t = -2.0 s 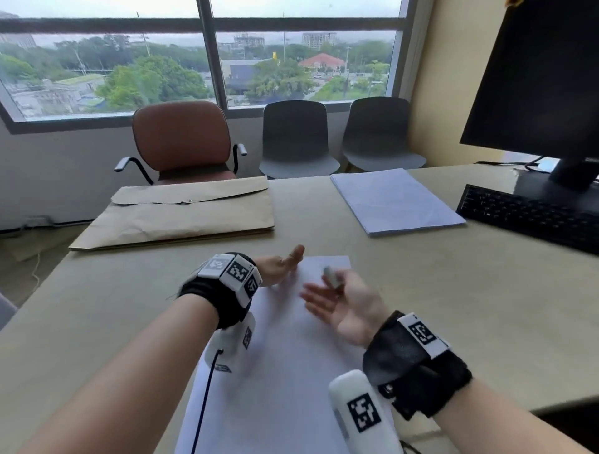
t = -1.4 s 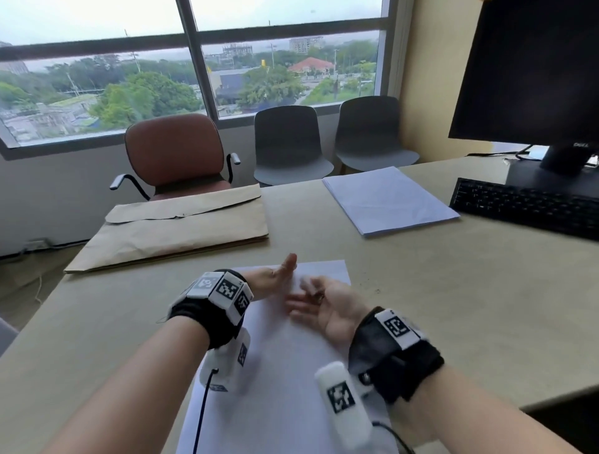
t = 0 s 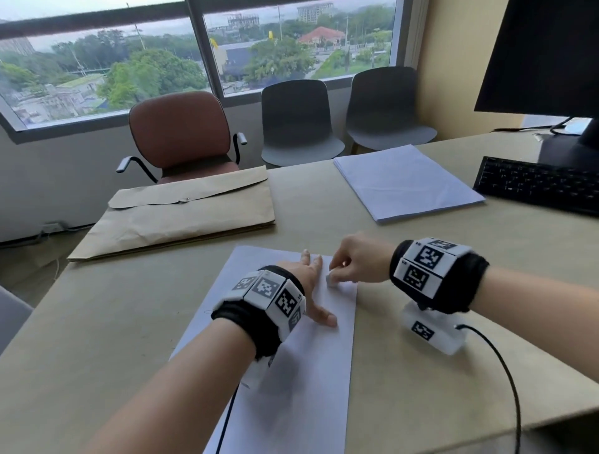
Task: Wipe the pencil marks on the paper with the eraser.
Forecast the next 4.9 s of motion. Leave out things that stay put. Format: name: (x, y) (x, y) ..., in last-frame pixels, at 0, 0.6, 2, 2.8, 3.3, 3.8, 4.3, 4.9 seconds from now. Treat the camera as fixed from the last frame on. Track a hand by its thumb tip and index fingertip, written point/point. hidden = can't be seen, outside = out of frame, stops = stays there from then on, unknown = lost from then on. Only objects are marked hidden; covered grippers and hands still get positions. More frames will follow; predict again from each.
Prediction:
small white eraser: (332, 280) (338, 308) (341, 294) (337, 305) (331, 284) (330, 281) (380, 225) (404, 238)
left hand: (335, 322)/(318, 252) (334, 325)/(317, 252) (346, 325)/(318, 252) (345, 326)/(318, 252) (345, 324)/(317, 253) (344, 325)/(316, 251) (295, 255)/(282, 258) (256, 331)/(264, 259)
right hand: (326, 279)/(329, 285) (334, 304)/(346, 314) (335, 291)/(342, 296) (332, 304)/(346, 314) (323, 281)/(325, 282) (322, 282)/(329, 287) (379, 219)/(373, 234) (405, 236)/(390, 243)

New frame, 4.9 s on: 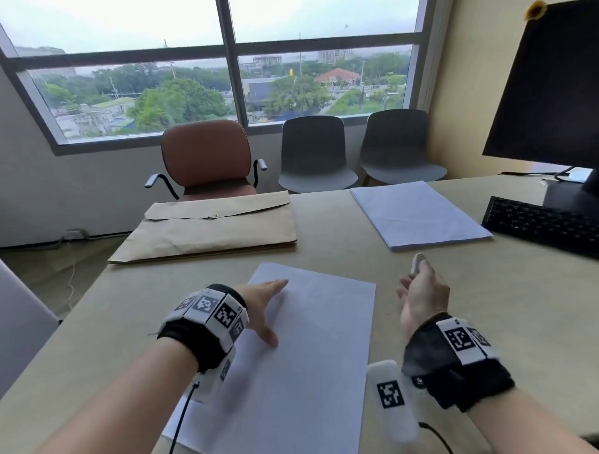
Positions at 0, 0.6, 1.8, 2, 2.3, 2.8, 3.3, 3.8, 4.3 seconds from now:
small white eraser: (417, 263) (356, 252) (297, 290) (299, 289) (294, 300) (305, 286) (301, 284) (292, 301) (299, 305)
left hand: (277, 339)/(287, 274) (290, 330)/(289, 279) (304, 336)/(296, 270) stops
right hand: (419, 261)/(404, 267) (351, 247)/(353, 259) (297, 287)/(308, 298) (301, 285)/(314, 294) (296, 295)/(304, 304) (302, 283)/(318, 286) (299, 283)/(314, 292) (295, 298)/(312, 303) (300, 298)/(317, 302)

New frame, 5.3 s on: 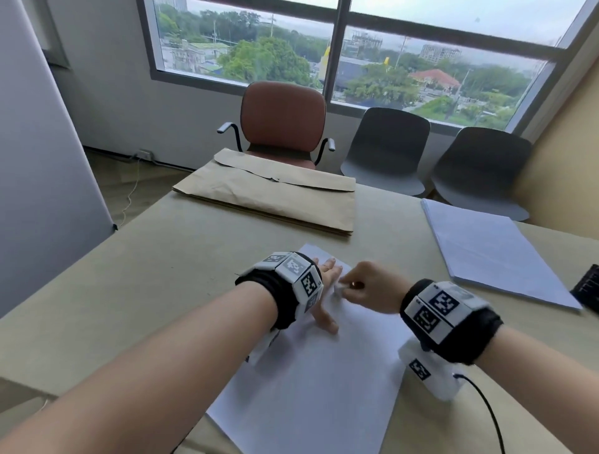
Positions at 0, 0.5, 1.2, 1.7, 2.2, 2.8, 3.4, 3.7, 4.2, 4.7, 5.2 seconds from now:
small white eraser: (339, 289) (343, 319) (349, 295) (348, 322) (348, 313) (377, 267) (384, 267) (392, 260) (398, 258) (367, 285) (356, 289)
single white paper sheet: (318, 354) (318, 354) (318, 354) (318, 354) (318, 354) (318, 354) (317, 333) (329, 346) stops
left hand: (332, 331)/(339, 262) (331, 332)/(338, 262) (332, 331)/(339, 261) (331, 332)/(338, 261) (331, 332)/(339, 262) (327, 295)/(342, 260) (314, 268)/(333, 251) (309, 272)/(334, 252) (311, 279)/(333, 253) (350, 332)/(350, 265) (345, 340)/(348, 265)
right hand: (342, 290)/(360, 300) (344, 318)/(365, 331) (346, 297)/(363, 310) (348, 319)/(367, 328) (346, 309)/(356, 320) (377, 260)/(370, 277) (381, 264)/(372, 269) (392, 256)/(380, 257) (395, 256)/(389, 258) (365, 281)/(364, 289) (353, 286)/(367, 302)

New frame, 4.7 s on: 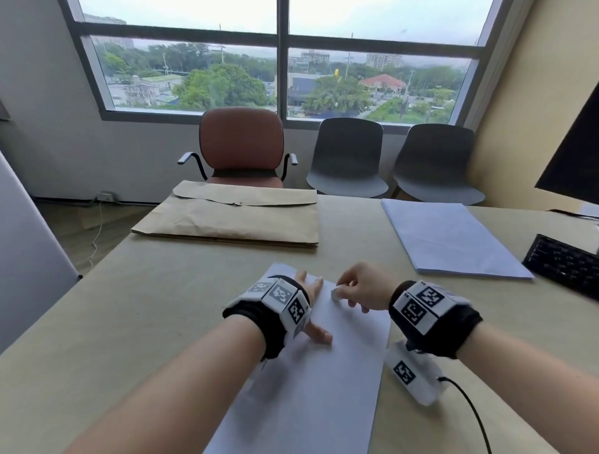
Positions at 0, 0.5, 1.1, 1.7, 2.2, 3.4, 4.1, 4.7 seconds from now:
small white eraser: (337, 293) (326, 299) (321, 303) (322, 307) (322, 326) (330, 320) (332, 326) (339, 298)
left hand: (327, 343)/(320, 276) (324, 352)/(317, 276) (323, 352)/(318, 277) (323, 353)/(318, 279) (322, 356)/(318, 280) (322, 363)/(323, 285) stops
right hand: (334, 290)/(335, 297) (324, 297)/(338, 310) (324, 300)/(331, 311) (321, 307)/(330, 321) (322, 322)/(343, 336) (328, 315)/(355, 329) (328, 322)/(359, 330) (336, 294)/(341, 306)

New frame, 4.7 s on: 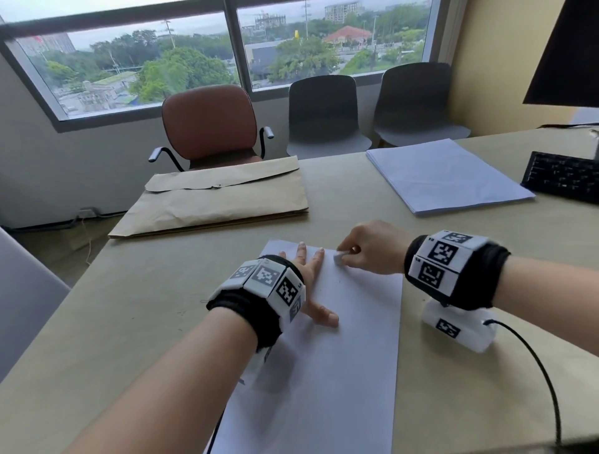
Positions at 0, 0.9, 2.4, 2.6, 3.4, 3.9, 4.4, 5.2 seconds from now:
small white eraser: (340, 258) (336, 286) (347, 295) (353, 270) (354, 266) (333, 292) (329, 290) (339, 294)
left hand: (335, 325)/(321, 247) (335, 327)/(322, 249) (338, 328)/(351, 256) (338, 328)/(350, 255) (338, 326)/(347, 252) (335, 326)/(333, 247) stops
right hand: (336, 255)/(343, 265) (333, 284)/(359, 296) (345, 293)/(372, 306) (348, 267)/(356, 279) (350, 258)/(365, 271) (327, 287)/(341, 293) (330, 284)/(345, 291) (343, 291)/(371, 295)

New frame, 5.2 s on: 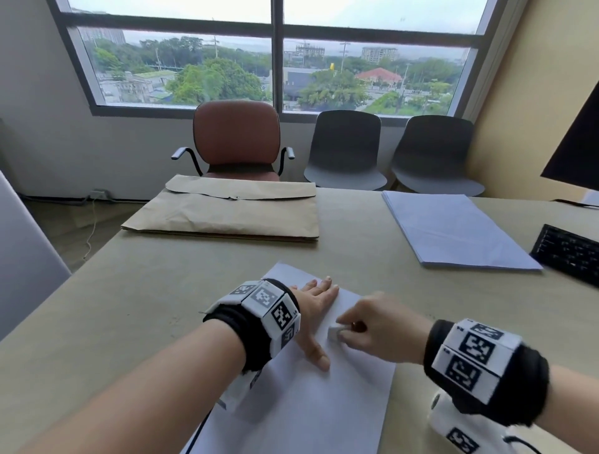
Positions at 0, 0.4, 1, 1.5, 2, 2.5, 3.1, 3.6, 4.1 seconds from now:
small white eraser: (336, 332) (346, 347) (305, 338) (288, 323) (294, 317) (418, 266) (373, 256) (288, 285) (272, 302)
single white paper sheet: (298, 367) (298, 367) (286, 364) (284, 365) (285, 365) (301, 373) (312, 372) (316, 364) (316, 371)
left hand: (326, 365)/(337, 280) (325, 362)/(336, 279) (261, 352)/(282, 273) (262, 349)/(281, 272) (264, 353)/(279, 273) (276, 362)/(275, 284) (259, 349)/(275, 286) (265, 355)/(270, 273) (265, 355)/(270, 273)
right hand: (340, 329)/(368, 340) (339, 343)/(380, 351) (307, 327)/(291, 345) (291, 314)/(281, 328) (297, 310)/(288, 324) (426, 261)/(404, 258) (368, 248)/(363, 259) (288, 288)/(289, 291) (274, 293)/(286, 302)

